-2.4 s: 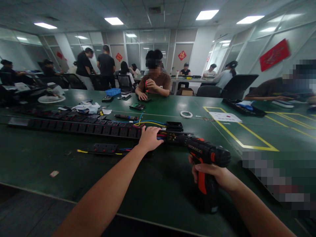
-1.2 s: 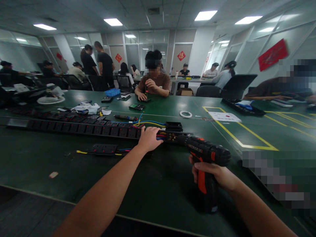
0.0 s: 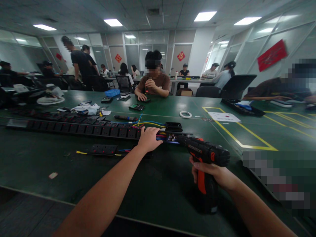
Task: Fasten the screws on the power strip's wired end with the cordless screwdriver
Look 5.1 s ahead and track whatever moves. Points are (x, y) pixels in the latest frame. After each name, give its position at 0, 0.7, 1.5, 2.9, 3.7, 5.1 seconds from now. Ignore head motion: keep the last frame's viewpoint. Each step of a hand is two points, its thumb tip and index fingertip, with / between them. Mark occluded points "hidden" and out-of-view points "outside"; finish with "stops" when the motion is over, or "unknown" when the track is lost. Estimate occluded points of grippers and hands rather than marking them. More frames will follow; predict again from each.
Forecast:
right hand: (194, 164)/(192, 163) (194, 164)/(192, 163) (195, 164)/(186, 159) (198, 166)/(194, 164) stops

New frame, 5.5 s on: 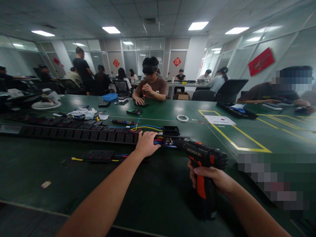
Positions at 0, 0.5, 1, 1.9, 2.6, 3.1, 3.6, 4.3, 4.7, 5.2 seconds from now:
right hand: (195, 170)/(191, 169) (194, 170)/(192, 169) (194, 170)/(191, 169) (195, 171)/(189, 167) (194, 169)/(189, 167) (192, 167)/(189, 167) (192, 168)/(189, 166) (192, 167)/(190, 166) (192, 167)/(189, 167) (194, 167)/(185, 164)

